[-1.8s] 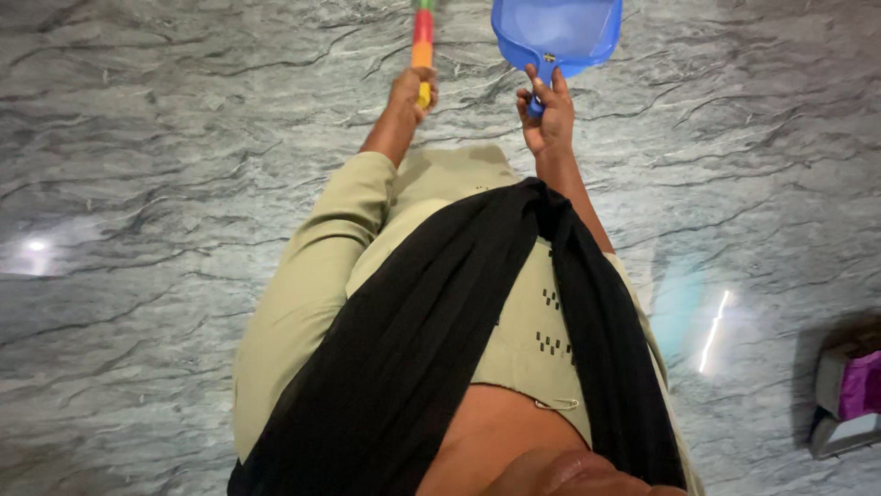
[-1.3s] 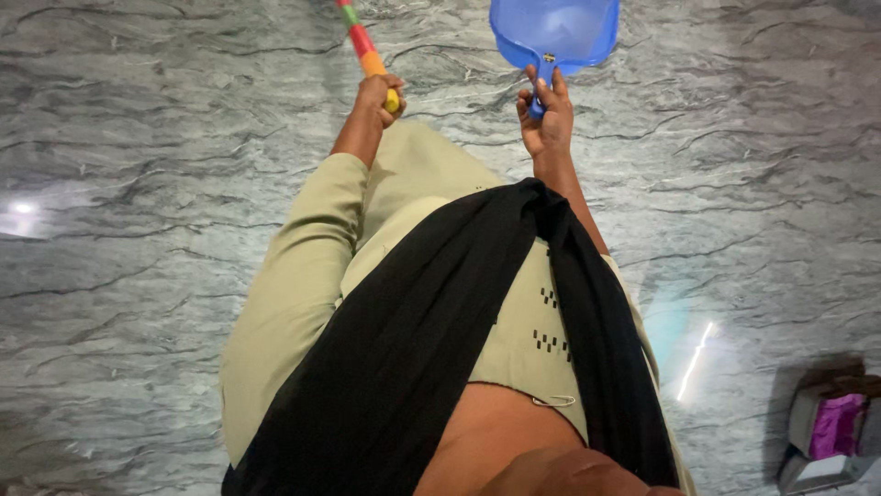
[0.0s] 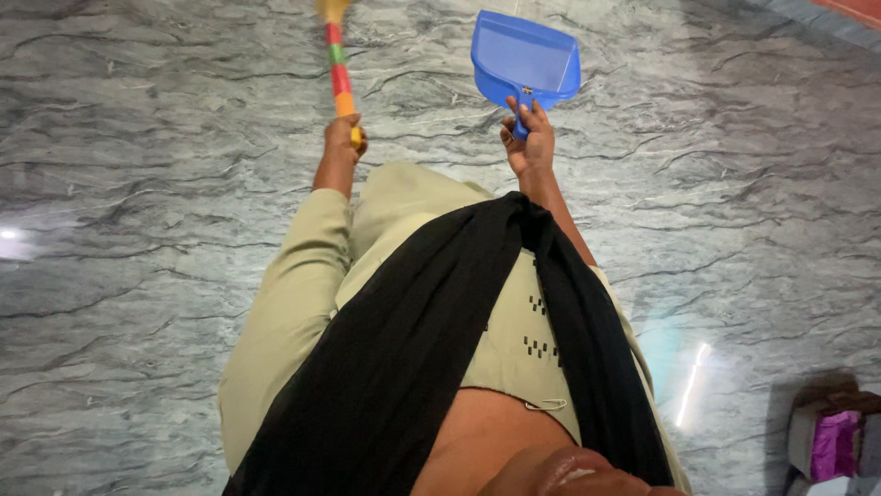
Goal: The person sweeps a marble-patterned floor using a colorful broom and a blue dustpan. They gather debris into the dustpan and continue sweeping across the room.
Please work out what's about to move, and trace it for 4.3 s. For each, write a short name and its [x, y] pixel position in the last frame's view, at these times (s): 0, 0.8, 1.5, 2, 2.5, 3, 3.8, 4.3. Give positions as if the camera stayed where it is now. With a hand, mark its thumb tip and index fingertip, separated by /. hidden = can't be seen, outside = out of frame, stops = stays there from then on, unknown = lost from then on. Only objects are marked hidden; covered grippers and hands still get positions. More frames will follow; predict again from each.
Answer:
grass broom with colorful striped handle: [333, 34] [442, 88] [281, 20] [361, 11] [464, 80] [341, 4] [472, 67] [498, 153]
blue plastic dustpan: [526, 61] [486, 46] [497, 36] [503, 43] [528, 56] [532, 59] [565, 87] [561, 133]
left hand: [364, 105]/[360, 111] [416, 120]/[412, 126] [308, 78]/[313, 85] [375, 114]/[369, 103] [438, 144]/[434, 146] [354, 72]/[349, 73] [469, 148]/[459, 144] [479, 164]/[476, 170]
right hand: [525, 108]/[530, 96] [501, 71]/[496, 69] [490, 105]/[486, 106] [498, 111]/[494, 107] [517, 121]/[514, 118] [524, 118]/[518, 118] [551, 147]/[543, 144] [545, 185]/[535, 184]

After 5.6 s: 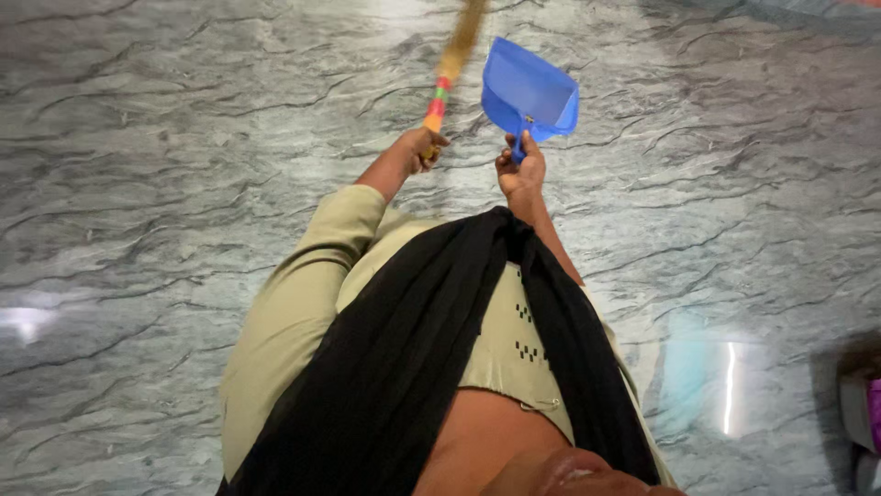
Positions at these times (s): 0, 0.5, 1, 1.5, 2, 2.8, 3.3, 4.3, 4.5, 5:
grass broom with colorful striped handle: [445, 83] [441, 82] [235, 26] [211, 28] [336, 60] [139, 60] [221, 34] [137, 22] [136, 33] [249, 40]
blue plastic dustpan: [530, 91] [499, 60] [452, 58] [421, 45] [425, 56] [371, 49] [346, 28] [307, 38] [304, 31] [349, 40]
left hand: [451, 139]/[441, 140] [408, 101]/[402, 105] [258, 71]/[258, 79] [276, 102]/[266, 103] [333, 111]/[329, 115] [203, 114]/[196, 116] [264, 114]/[257, 110] [173, 76]/[172, 79] [196, 92]/[192, 96] [266, 113]/[264, 114]
right hand: [529, 130]/[520, 133] [497, 109]/[491, 112] [453, 94]/[446, 98] [429, 86]/[422, 90] [430, 93]/[424, 98] [382, 82]/[378, 89] [357, 78]/[355, 82] [318, 78]/[316, 76] [317, 85]/[317, 80] [352, 82]/[351, 79]

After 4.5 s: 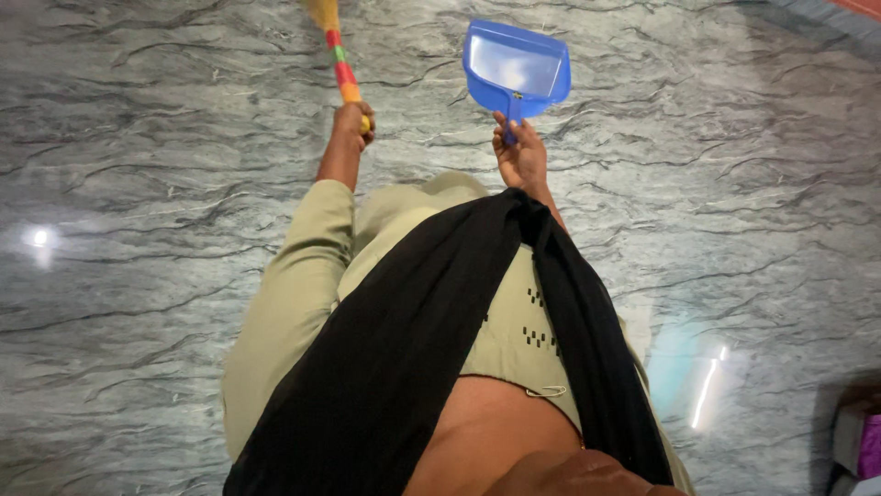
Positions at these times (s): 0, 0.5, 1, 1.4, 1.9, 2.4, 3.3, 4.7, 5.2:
grass broom with colorful striped handle: [333, 39] [441, 59] [494, 50] [416, 11] [447, 12] [554, 48] [400, 4] outside outside
blue plastic dustpan: [516, 69] [552, 80] [571, 36] [596, 41] [613, 18] [625, 11] outside outside outside
left hand: [375, 103]/[370, 106] [439, 133]/[435, 133] [460, 75]/[461, 78] [405, 41]/[405, 44] [486, 48]/[480, 51] [529, 71]/[526, 76] [417, 42]/[414, 46] [328, 5]/[328, 11] [361, 42]/[356, 46]
right hand: [515, 124]/[511, 116] [544, 122]/[539, 116] [582, 107]/[568, 93] [601, 100]/[586, 89] [620, 80]/[603, 67] [634, 75]/[616, 61] [614, 51]/[601, 43] [526, 19]/[517, 13] [516, 10]/[501, 4]

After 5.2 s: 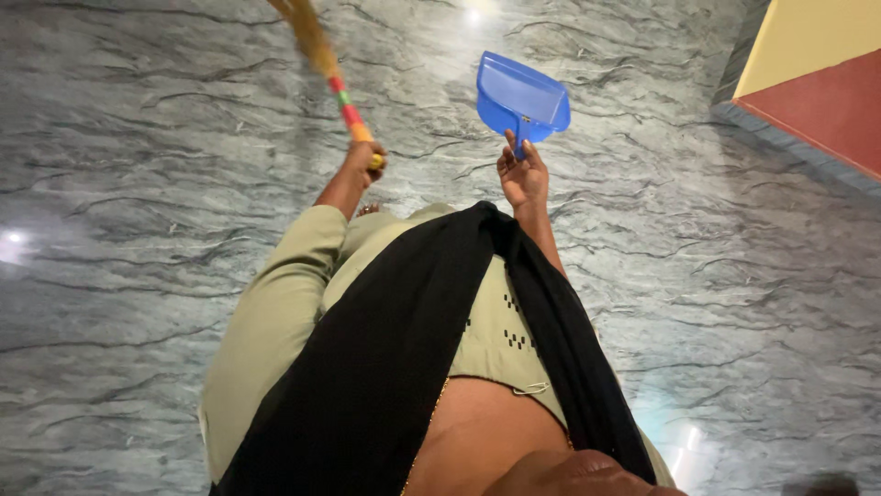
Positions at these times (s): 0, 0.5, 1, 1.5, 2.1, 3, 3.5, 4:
grass broom with colorful striped handle: [336, 84] [444, 107] [352, 110] [276, 114] [343, 94] hidden hidden [453, 178]
blue plastic dustpan: [523, 98] [520, 99] [515, 95] [465, 66] [448, 68] [471, 103] [510, 138] [535, 192]
left hand: [388, 144]/[383, 145] [421, 141]/[420, 146] [357, 85]/[362, 94] [267, 85]/[276, 96] [359, 122]/[346, 99] unknown
right hand: [528, 143]/[516, 134] [531, 140]/[516, 131] [525, 131]/[514, 121] [478, 100]/[465, 93] [459, 105]/[451, 100] [476, 126]/[469, 121] [512, 145]/[507, 133] [545, 190]/[541, 188]

